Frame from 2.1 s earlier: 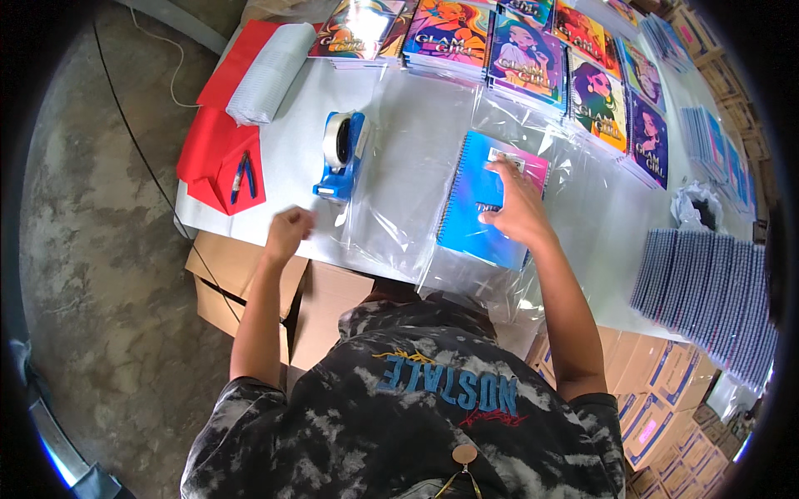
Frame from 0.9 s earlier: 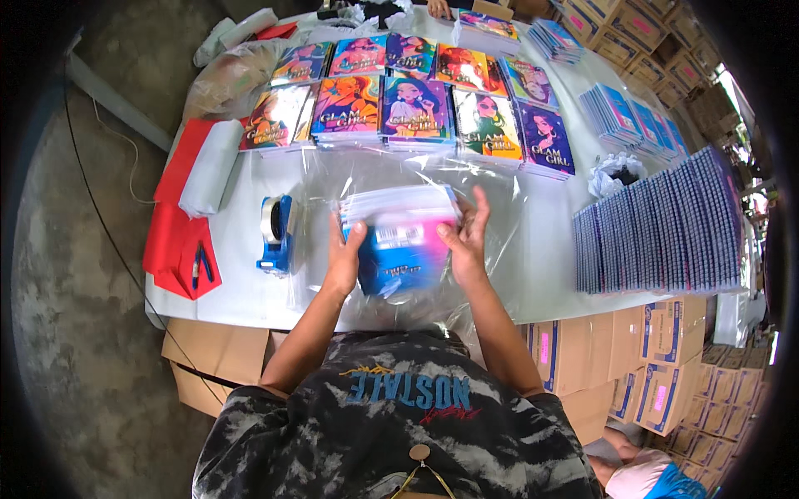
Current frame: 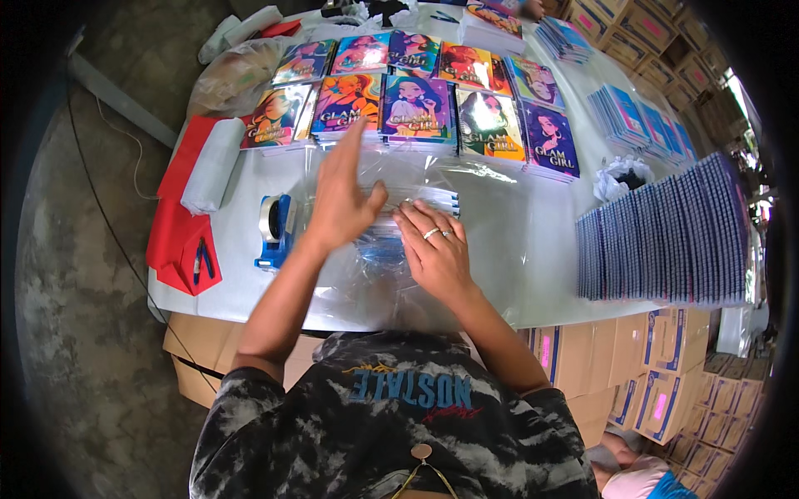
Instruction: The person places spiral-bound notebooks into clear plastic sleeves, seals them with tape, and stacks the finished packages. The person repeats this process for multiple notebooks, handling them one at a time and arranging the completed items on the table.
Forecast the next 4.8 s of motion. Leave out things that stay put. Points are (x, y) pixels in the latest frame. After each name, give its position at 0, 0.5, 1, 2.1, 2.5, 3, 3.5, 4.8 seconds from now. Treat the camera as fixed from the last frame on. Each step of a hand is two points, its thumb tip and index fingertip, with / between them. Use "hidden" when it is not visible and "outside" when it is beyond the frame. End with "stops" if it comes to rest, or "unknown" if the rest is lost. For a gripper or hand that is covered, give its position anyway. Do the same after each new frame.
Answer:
clear plastic wrapping sheet: (399, 227) (401, 224) (394, 236) (402, 235) (388, 240) (407, 217) (409, 210) (396, 160)
left hand: (380, 170)/(374, 133) (398, 225)/(411, 209) (259, 237)/(263, 244) (405, 250)/(400, 273) (445, 304)/(448, 304) (390, 206)/(376, 195) (343, 219)/(322, 178) (283, 108)/(315, 114)
right hand: (409, 238)/(398, 212) (413, 229)/(413, 214) (413, 239)/(412, 242) (417, 251)/(416, 210) (365, 231)/(375, 168) (419, 208)/(434, 191) (406, 288)/(402, 267) (499, 109)/(484, 114)

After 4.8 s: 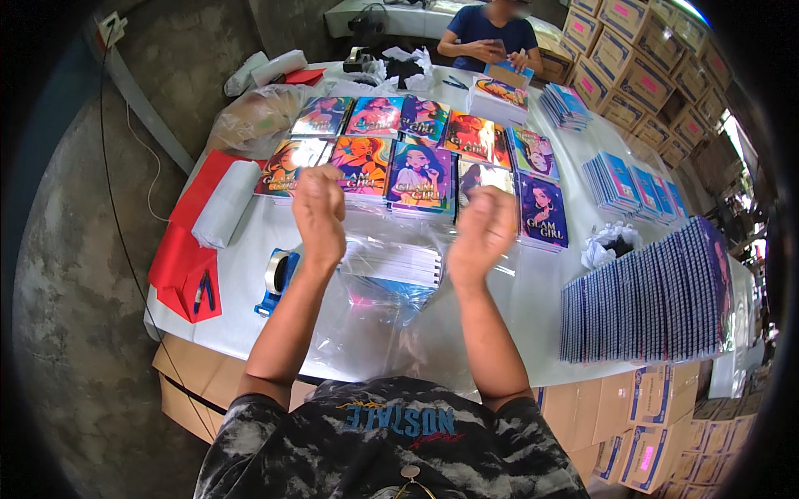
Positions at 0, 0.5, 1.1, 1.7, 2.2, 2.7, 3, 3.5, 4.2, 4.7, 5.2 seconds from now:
bundle of spiral notebooks with blue-pink cover: (390, 269) (392, 267) (389, 269) (396, 272) (386, 276) (394, 277) (397, 278) (386, 278) (758, 281) (739, 282) (731, 277)
clear plastic wrapping sheet: (399, 237) (391, 262) (390, 264) (401, 265) (384, 284) (387, 287) (393, 287) (380, 287) (753, 270) (734, 275) hidden
dark purple Glam Girl notebook: (542, 208) (542, 208) (542, 208) (542, 208) (542, 208) (542, 208) (542, 208) (542, 208) (542, 208) (549, 219) (555, 229)
left hand: (308, 177)/(333, 184) (356, 268)/(343, 241) (385, 278)/(380, 235) (389, 268)/(399, 251) (282, 288)/(277, 279) (247, 321)/(252, 327) (263, 272)/(272, 282) (363, 307)/(351, 315) (721, 198)/(753, 177) (722, 209)/(710, 193) (544, 249)/(537, 243)
right hand: (492, 198)/(478, 200) (380, 276)/(385, 247) (394, 294)/(393, 268) (399, 288)/(398, 269) (397, 297)/(396, 297) (407, 291)/(405, 296) (409, 292)/(405, 298) (387, 297)/(387, 238) unknown

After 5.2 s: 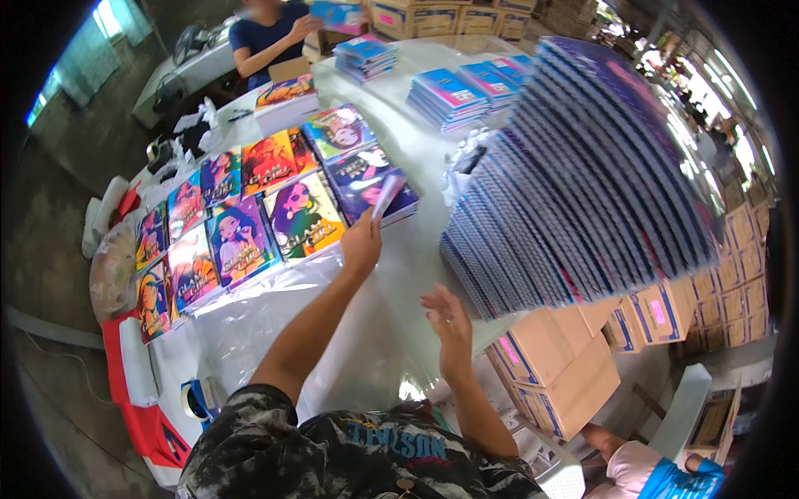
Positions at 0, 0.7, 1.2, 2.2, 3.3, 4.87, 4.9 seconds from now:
dark purple Glam Girl notebook: (385, 195) (383, 313) (311, 342) (319, 345) hidden hidden hidden
yellow notebook with girl in sunglasses: (303, 216) (280, 197) (267, 350) (290, 360) hidden hidden hidden
violet notebook with lavender girl: (241, 241) (241, 241) (241, 241) (237, 242) (261, 361) hidden hidden
orange and pink Glam Girl notebook: (194, 266) (194, 266) (194, 266) (188, 266) (246, 388) hidden hidden
notebook with golden-haired girl: (155, 299) (155, 299) (155, 299) (155, 299) (221, 390) (213, 342) (213, 342)
teal and navy notebook with pink girl: (151, 233) (151, 233) (151, 233) (151, 233) (151, 233) (136, 258) (141, 285)
light blue and pink Glam Girl notebook: (185, 206) (185, 206) (185, 206) (185, 206) (185, 206) (142, 214) (141, 214)
left hand: (383, 224)/(377, 220) (274, 201)/(248, 194) (243, 367)/(233, 360) (186, 274)/(170, 283) (234, 371)/(233, 366) (132, 294)/(137, 291) (132, 319)/(137, 314)
right hand: (439, 304)/(442, 281) (418, 329)/(410, 311) (306, 342)/(305, 339) (228, 268)/(240, 225) (289, 292)/(267, 271) (223, 187)/(227, 176) (222, 180)/(224, 174)

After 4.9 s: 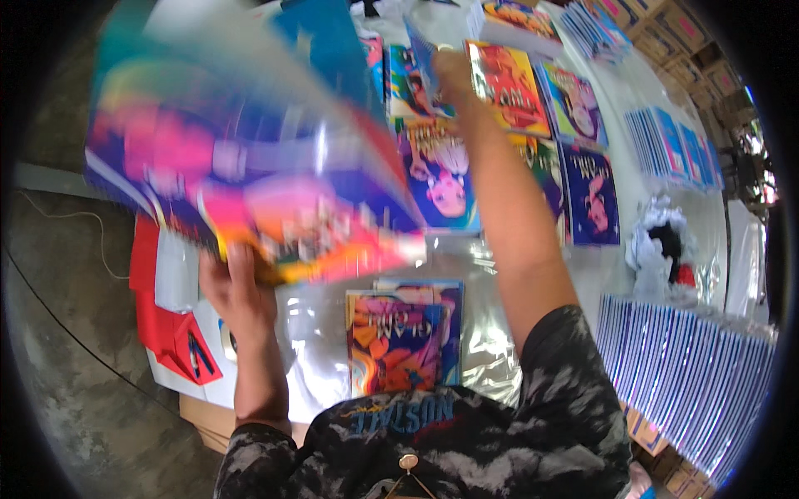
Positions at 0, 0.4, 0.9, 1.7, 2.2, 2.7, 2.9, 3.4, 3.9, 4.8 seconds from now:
teal and navy notebook with pink girl: (250, 168) (295, 334) (395, 351) hidden hidden hidden hidden hidden hidden hidden
dark blue and green Glam Girl notebook: (422, 65) (410, 355) (438, 330) hidden hidden hidden hidden hidden hidden hidden
red and orange Glam Girl notebook: (506, 87) (506, 87) (509, 86) (390, 313) (389, 316) (385, 269) (382, 264) hidden hidden hidden
pastel notebook with blue-pink back: (572, 105) (572, 105) (572, 105) (572, 105) (581, 94) (391, 342) (393, 343) (402, 419) (424, 413) (423, 346)
left hand: (225, 242)/(235, 228) (294, 381)/(290, 366) (362, 374)/(341, 381) (410, 356)/(395, 316) (417, 363)/(405, 327) (362, 349)/(325, 331) (379, 350)/(351, 325) (369, 440)/(328, 347) (404, 434)/(356, 344) (400, 382)/(385, 353)
right hand: (423, 68)/(422, 61) (442, 312)/(419, 306) (464, 108)/(461, 90) (546, 151)/(532, 130) (601, 112)/(602, 104) (456, 332)/(475, 304) (444, 328)/(443, 313) (441, 438)/(499, 360) (452, 444)/(489, 353) (433, 382)/(454, 351)

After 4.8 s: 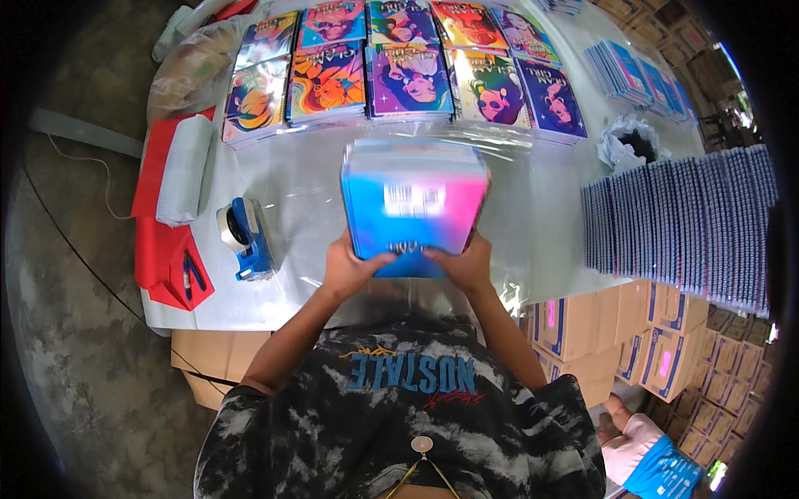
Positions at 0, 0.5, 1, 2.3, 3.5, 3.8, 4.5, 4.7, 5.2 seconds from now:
pastel notebook with blue-pink back: (412, 215) (406, 208) (407, 207) (423, 203) (412, 208) (410, 207) (414, 211) stops
clear plastic wrapping sheet: (412, 225) (412, 225) (399, 231) (444, 208) (444, 215) (436, 219) (398, 234) (388, 243) (398, 243)
left hand: (392, 252)/(376, 233) (373, 227)/(345, 235) (324, 208)/(305, 202) (408, 211)/(401, 222) (386, 161)/(372, 134) (403, 211)/(391, 174) (230, 258)/(227, 260) (248, 249)/(258, 253) (320, 212)/(331, 224)
right hand: (425, 248)/(443, 223) (453, 221)/(463, 239) (500, 229)/(510, 224) (456, 206)/(452, 211) (402, 221)/(410, 220) (394, 218)/(396, 213) (413, 237)/(411, 233) (412, 231)/(401, 195) (411, 233)/(407, 165)

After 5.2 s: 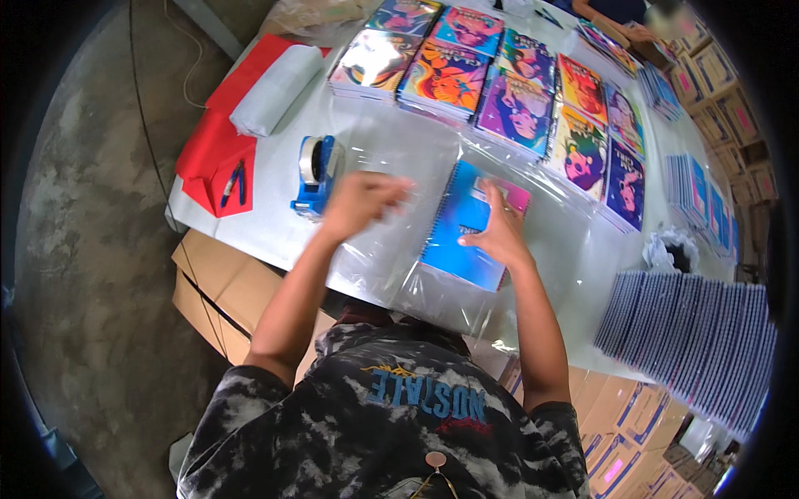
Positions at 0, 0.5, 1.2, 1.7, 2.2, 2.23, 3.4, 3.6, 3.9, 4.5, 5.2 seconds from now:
clear plastic wrapping sheet: (471, 237) (468, 229) (491, 206) (493, 212) (484, 212) (486, 211) (483, 217) (484, 222) (469, 213) (493, 209) (486, 195)
left hand: (401, 182)/(402, 198) (462, 206)/(446, 188) (470, 225)/(477, 201) (522, 172)/(527, 137) (451, 246)/(476, 235) (428, 232)/(446, 217) (495, 227)/(482, 257) (479, 236)/(467, 263) (473, 267)/(467, 273) (480, 212)/(477, 180) (445, 200)/(449, 178)
right hand: (463, 242)/(487, 182) (487, 226)/(527, 212) (530, 204)/(554, 194) (494, 233)/(494, 206) (496, 230)/(492, 234) (496, 231)/(493, 235) (496, 233)/(495, 243) (498, 234)/(499, 216) (466, 220)/(486, 173) (507, 217)/(529, 203) (491, 196)/(504, 167)

